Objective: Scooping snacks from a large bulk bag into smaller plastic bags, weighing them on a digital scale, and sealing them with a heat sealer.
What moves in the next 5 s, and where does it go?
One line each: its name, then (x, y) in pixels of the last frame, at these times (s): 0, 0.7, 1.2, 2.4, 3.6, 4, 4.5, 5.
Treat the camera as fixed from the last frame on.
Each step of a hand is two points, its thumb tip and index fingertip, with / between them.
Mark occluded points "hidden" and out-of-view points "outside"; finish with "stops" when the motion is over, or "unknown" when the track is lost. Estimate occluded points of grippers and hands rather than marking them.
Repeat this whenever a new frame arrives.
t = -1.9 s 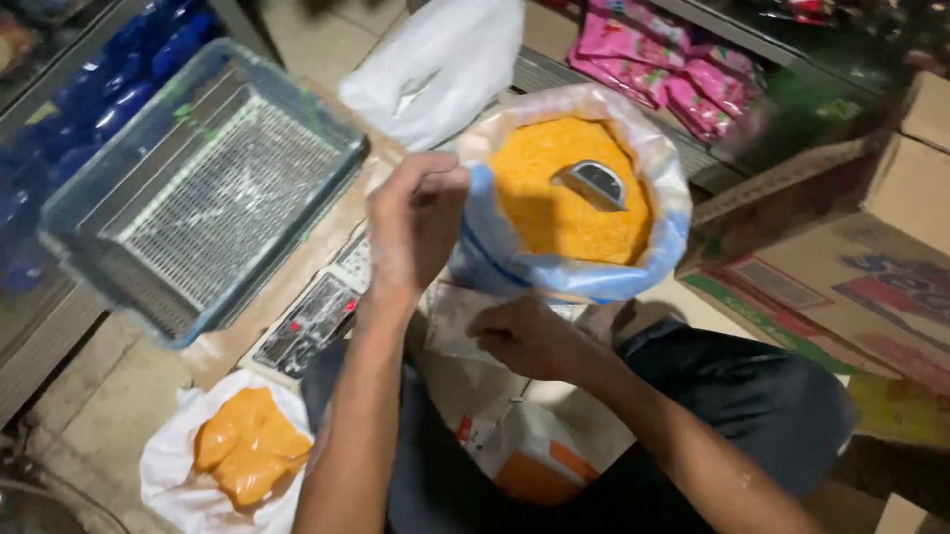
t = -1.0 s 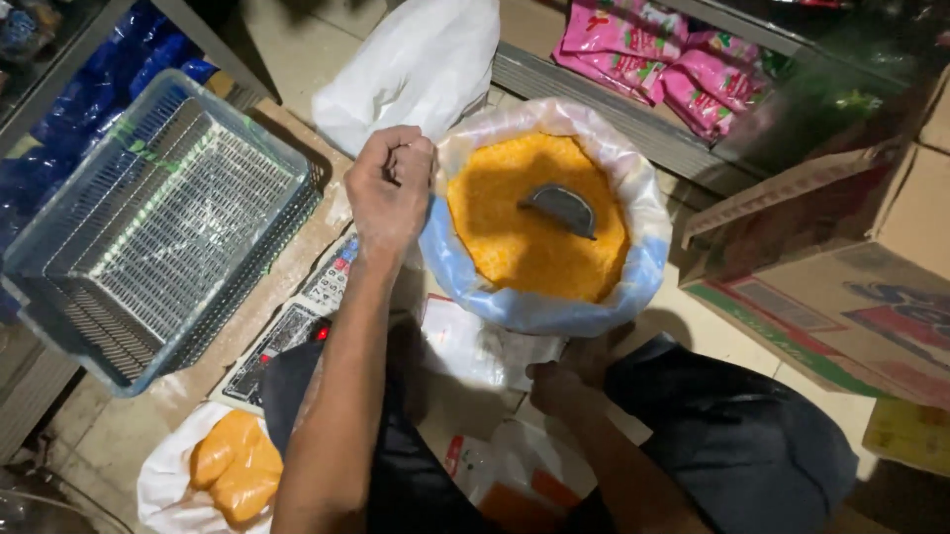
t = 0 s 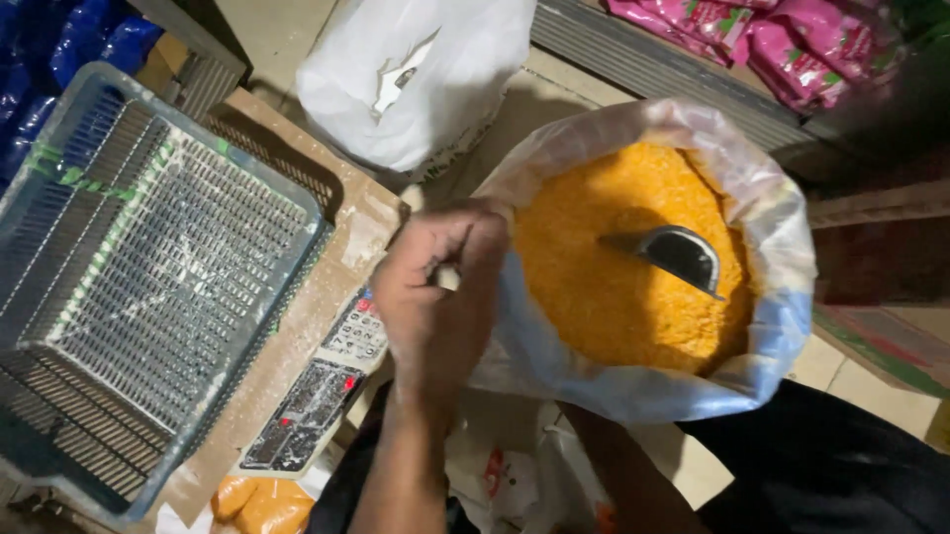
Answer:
small clear plastic bag: hidden hidden hidden (633, 276) (572, 197) (589, 198) (602, 224) (642, 189)
left hand: (501, 221)/(501, 228) (519, 245)/(514, 233) (524, 254)/(516, 240) (534, 318)/(551, 235) (577, 201)/(571, 228) (586, 211)/(526, 207) (580, 243)/(587, 201) (556, 205)/(577, 208)
right hand: (528, 373)/(528, 363) (512, 366)/(521, 367) (538, 361)/(548, 374) (777, 210)/(789, 215) (586, 242)/(598, 217) (674, 202)/(662, 194) (659, 225)/(684, 153) (720, 172)/(742, 120)

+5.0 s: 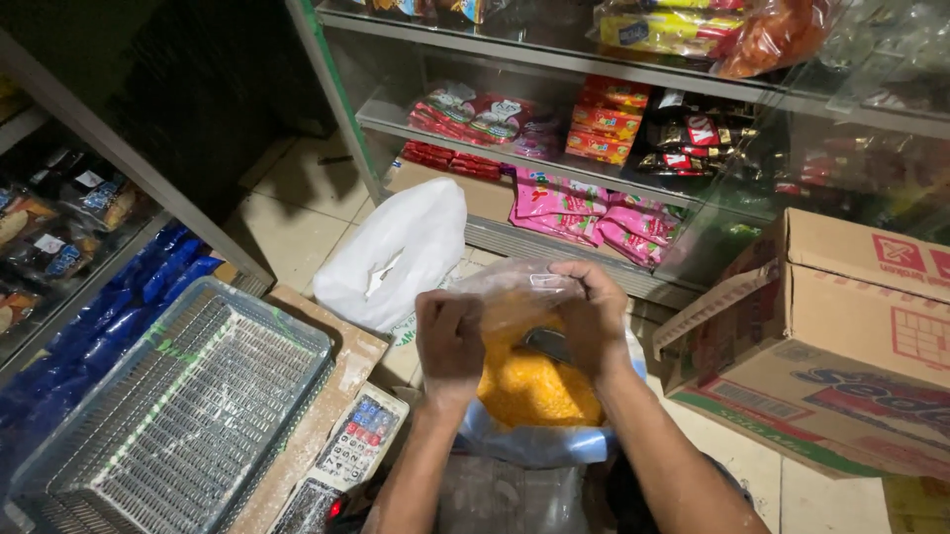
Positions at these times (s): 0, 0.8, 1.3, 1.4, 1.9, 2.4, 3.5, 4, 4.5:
metal scoop: (546, 343) (546, 343) (546, 343) (546, 343) (546, 343) hidden (516, 309) (549, 323) (542, 350)
small clear plastic bag: (514, 297) (501, 313) (486, 300) (497, 286) (468, 303) (500, 324) (398, 291) (411, 297) (432, 301)
left hand: (467, 308)/(479, 309) (469, 286)/(452, 334) (461, 289)/(454, 333) (528, 335)/(477, 324) (435, 284)/(418, 287) (488, 318)/(489, 299) (363, 296)/(365, 268) (367, 288)/(371, 256) (387, 295)/(394, 266)
right hand: (556, 285)/(553, 258) (528, 274)/(517, 301) (539, 295)/(536, 298) (559, 292)/(549, 287) (508, 347)/(484, 351) (523, 336)/(514, 308) (530, 305)/(525, 291) (564, 311)/(566, 295) (547, 349)/(555, 344)

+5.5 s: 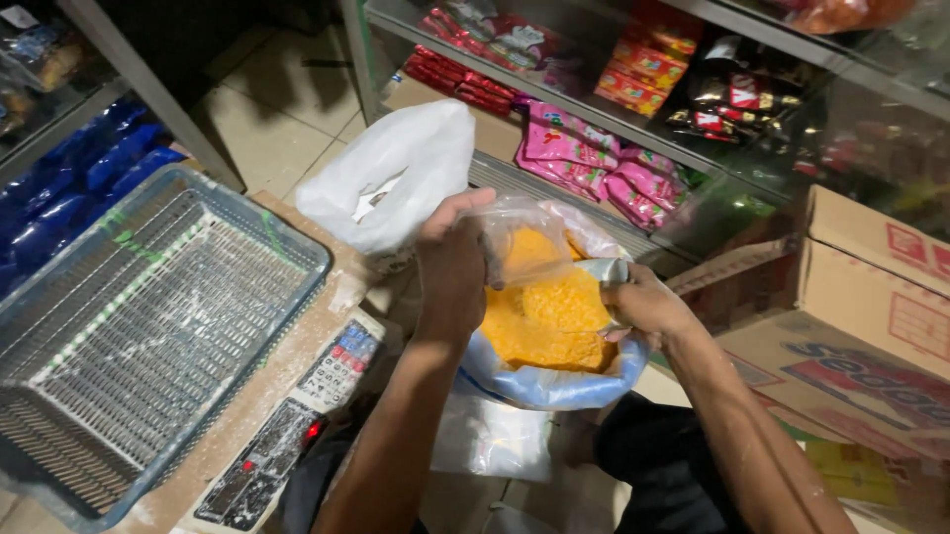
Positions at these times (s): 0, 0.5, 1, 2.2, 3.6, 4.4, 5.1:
metal scoop: (573, 297) (632, 306) (619, 290) (653, 223) (524, 304) (620, 298) (665, 289)
small clear plastic bag: (520, 245) (544, 267) (522, 265) (517, 255) (508, 243) (544, 249) (560, 251)
left hand: (471, 221)/(486, 194) (528, 241)/(524, 243) (575, 269)/(563, 284) (504, 233)/(488, 244) (491, 203)/(498, 234) (527, 217)/(527, 202) (532, 213)/(530, 231)
right hand: (595, 294)/(598, 288) (657, 315)/(655, 304) (639, 293)/(634, 283) (699, 226)/(707, 202) (533, 302)/(530, 306) (656, 298)/(649, 290) (696, 293)/(689, 280)

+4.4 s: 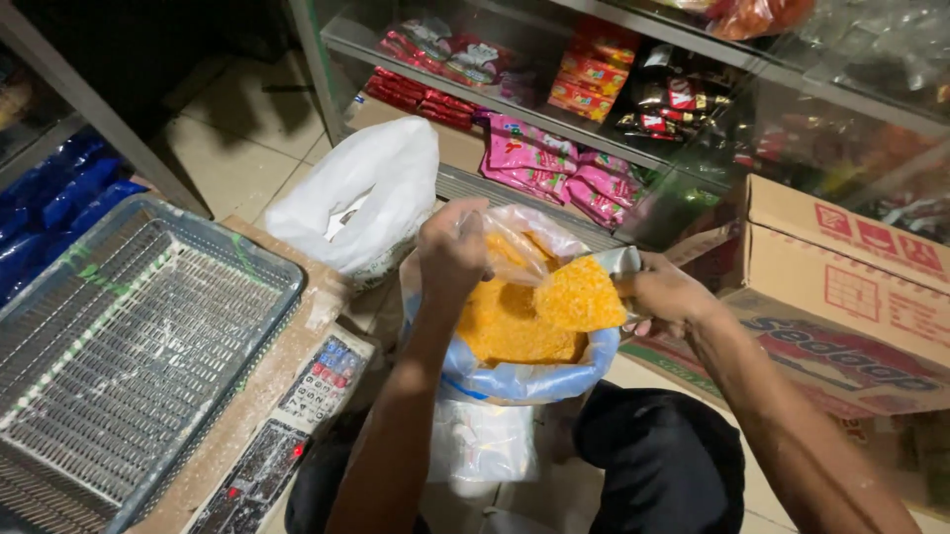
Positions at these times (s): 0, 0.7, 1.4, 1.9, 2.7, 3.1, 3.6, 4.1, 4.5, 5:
metal scoop: (585, 292) (625, 280) (571, 247) (535, 220) (525, 286) (538, 297) (505, 312) (529, 308) (586, 291) (581, 241)
small clear plastic bag: (508, 249) (523, 251) (509, 252) (502, 250) (482, 236) (481, 235) (483, 244) (496, 248) (514, 244) (517, 252)
left hand: (489, 221)/(488, 207) (494, 217)/(494, 234) (518, 237)/(508, 236) (488, 223)/(498, 223) (443, 198)/(434, 191) (457, 201)/(441, 193) (456, 201)/(444, 199) (471, 206)/(461, 185) (494, 215)/(485, 194) (506, 224)/(510, 210)
right hand: (616, 288)/(611, 282) (652, 280)/(646, 270) (602, 238)/(598, 234) (559, 247)/(560, 198) (543, 299)/(538, 283) (550, 296)/(551, 274) (514, 307)/(516, 319) (550, 305)/(549, 304) (618, 295)/(613, 290) (618, 242)/(616, 238)

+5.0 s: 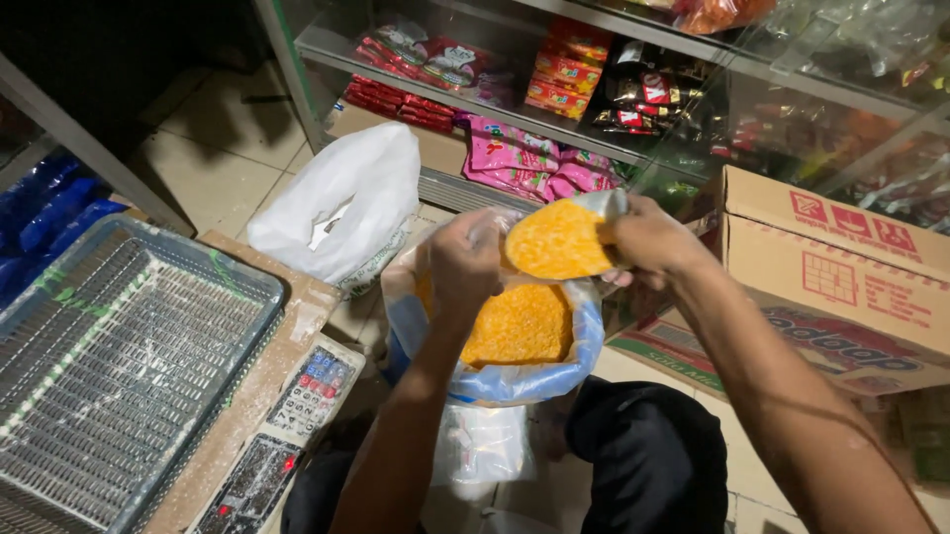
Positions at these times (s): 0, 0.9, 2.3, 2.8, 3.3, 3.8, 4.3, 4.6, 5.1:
metal scoop: (566, 237) (588, 205) (523, 307) (503, 309) (559, 291) (565, 231) (515, 220) (526, 200) (533, 275)
small clear plastic bag: (502, 252) (471, 238) (469, 239) (472, 238) (487, 244) (495, 249) (497, 257) (486, 248) (473, 242)
left hand: (489, 225)/(492, 210) (444, 209)/(455, 212) (430, 203)/(434, 209) (432, 202)/(447, 223) (446, 205)/(460, 229) (486, 220)/(490, 245) (470, 214)/(484, 244) (447, 211)/(452, 222) (434, 201)/(447, 223)
right hand: (602, 237)/(599, 233) (622, 212)/(632, 176) (535, 310)/(537, 293) (517, 306)/(519, 308) (584, 292)/(584, 292) (606, 230)/(600, 227) (529, 223)/(542, 185) (557, 213)/(560, 171) (557, 284)/(547, 265)

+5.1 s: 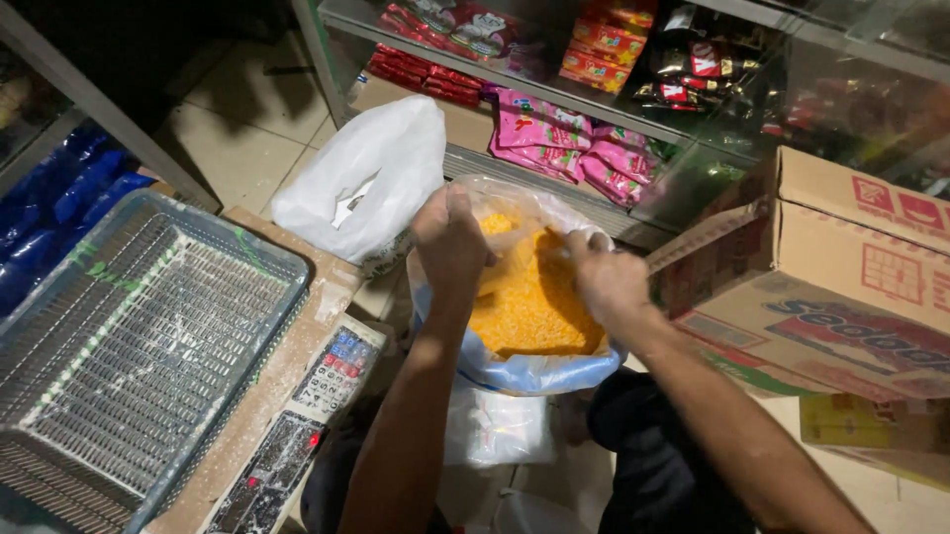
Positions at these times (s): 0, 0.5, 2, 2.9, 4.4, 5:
metal scoop: (561, 264) (513, 295) (522, 301) (597, 225) (543, 276) (561, 289)
small clear plastic bag: (502, 230) (498, 225) (500, 234) (521, 237) (504, 228) (519, 234)
left hand: (462, 186)/(475, 209) (449, 185)/(466, 199) (464, 189)/(481, 215) (496, 203)/(507, 240) (460, 189)/(471, 221) (476, 208)/(495, 223)
right hand: (587, 274)/(577, 254) (524, 314)/(523, 285) (536, 291)/(536, 298) (639, 225)/(636, 216) (544, 293)/(550, 273) (576, 216)/(578, 203)

